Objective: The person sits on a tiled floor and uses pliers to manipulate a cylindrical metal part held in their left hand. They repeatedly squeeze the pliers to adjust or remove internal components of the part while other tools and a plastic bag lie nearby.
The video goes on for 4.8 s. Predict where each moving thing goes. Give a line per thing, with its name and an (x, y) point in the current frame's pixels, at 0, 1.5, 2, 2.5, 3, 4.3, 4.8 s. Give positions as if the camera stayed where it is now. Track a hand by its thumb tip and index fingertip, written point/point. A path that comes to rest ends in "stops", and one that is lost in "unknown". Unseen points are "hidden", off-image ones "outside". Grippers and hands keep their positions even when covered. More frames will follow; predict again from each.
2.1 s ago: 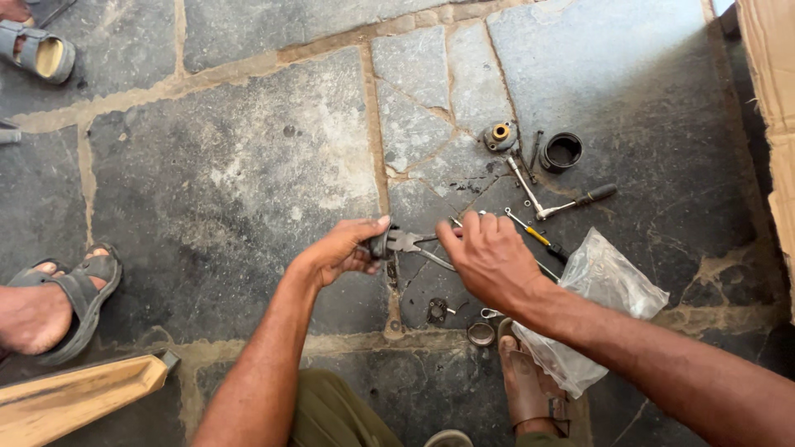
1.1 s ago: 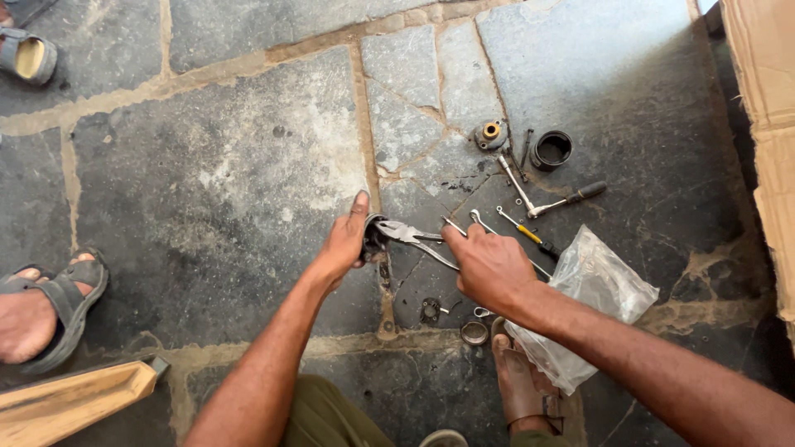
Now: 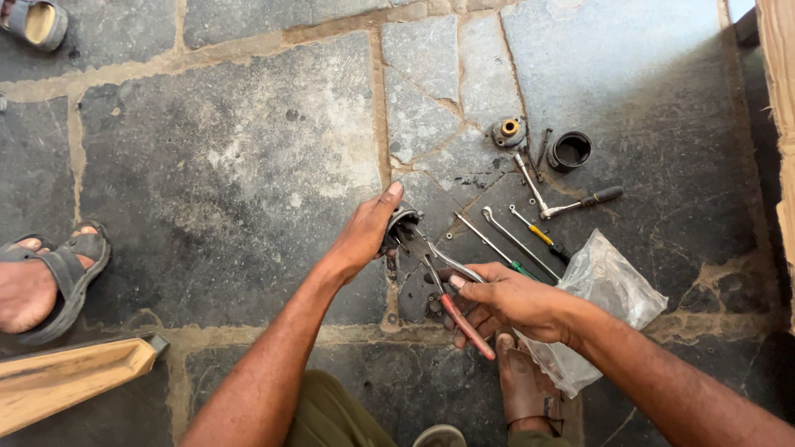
red-handled pliers: (440, 271) (438, 312) (436, 305) (435, 309) (444, 300) (450, 296) (452, 298)
grey cylindrical metal housing: (399, 228) (413, 264) (400, 269) (395, 238) (397, 239) (417, 241) (422, 241)
left hand: (393, 189)/(398, 201) (423, 231)/(400, 274) (405, 236)/(392, 275) (395, 196)/(391, 240) (397, 203)/(397, 230) (414, 203)/(434, 230) (416, 209)/(439, 235)
right hand: (455, 282)/(447, 300) (446, 344)/(455, 363) (464, 323)/(464, 311) (454, 334)/(442, 344) (466, 329)/(445, 336) (466, 319)/(451, 336) (471, 320)/(437, 339)

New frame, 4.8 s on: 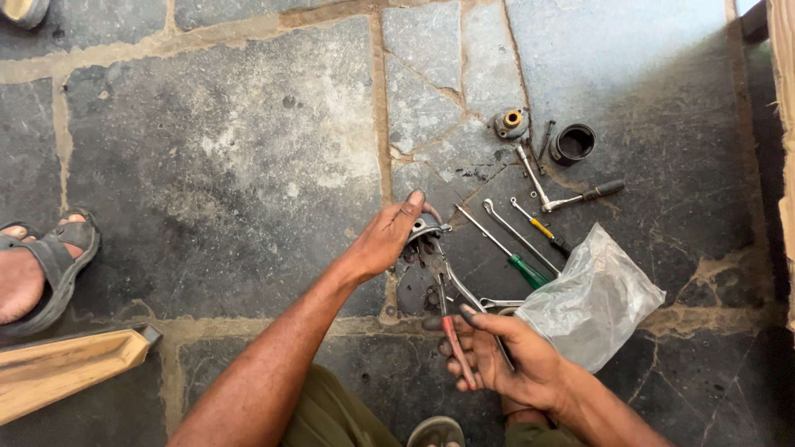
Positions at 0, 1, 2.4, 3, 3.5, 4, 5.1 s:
red-handled pliers: (451, 291) (450, 296) (423, 255) (441, 272) (445, 269) (451, 274) (437, 275)
grey cylindrical metal housing: (421, 232) (432, 240) (382, 243) (403, 219) (413, 217) (422, 219) (396, 241)
left hand: (416, 200)/(438, 226) (426, 200)/(423, 218) (384, 194)/(391, 239) (394, 175)/(416, 217) (403, 178)/(428, 215) (411, 180)/(437, 212) (394, 196)/(391, 243)
right hand: (470, 312)/(436, 331) (447, 330)/(458, 342) (462, 251)/(463, 239) (459, 297)/(441, 313) (458, 291)/(442, 311) (460, 296)/(443, 322) (451, 295)/(441, 288)

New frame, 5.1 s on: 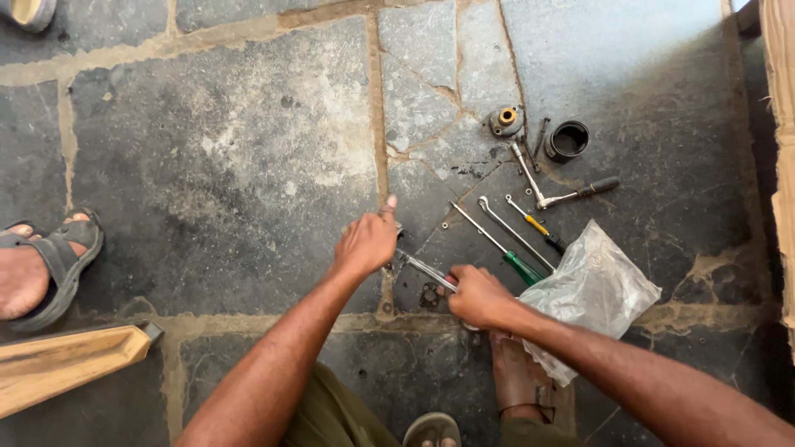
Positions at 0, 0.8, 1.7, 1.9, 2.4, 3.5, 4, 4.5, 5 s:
red-handled pliers: (434, 273) (434, 251) (442, 264) (440, 266) (447, 279) (442, 283) (448, 287) (447, 285) (441, 275)
grey cylindrical metal housing: (393, 240) (385, 220) (408, 211) (410, 215) (422, 219) (421, 228) (429, 230) (426, 236) (400, 245)
left hand: (390, 194)/(388, 241) (372, 174)/(399, 221) (395, 168)/(426, 202) (394, 170)/(429, 204) (410, 178)/(439, 210) (413, 187)/(437, 220) (419, 184)/(446, 224) (418, 191)/(413, 240) (398, 195)/(385, 222)
right hand: (447, 293)/(437, 286) (458, 276)/(459, 270) (457, 281)/(436, 296) (454, 280)/(430, 297) (446, 308)/(437, 322) (454, 308)/(424, 321) (444, 318)/(446, 331) (435, 316)/(445, 326) (431, 292)/(444, 289)

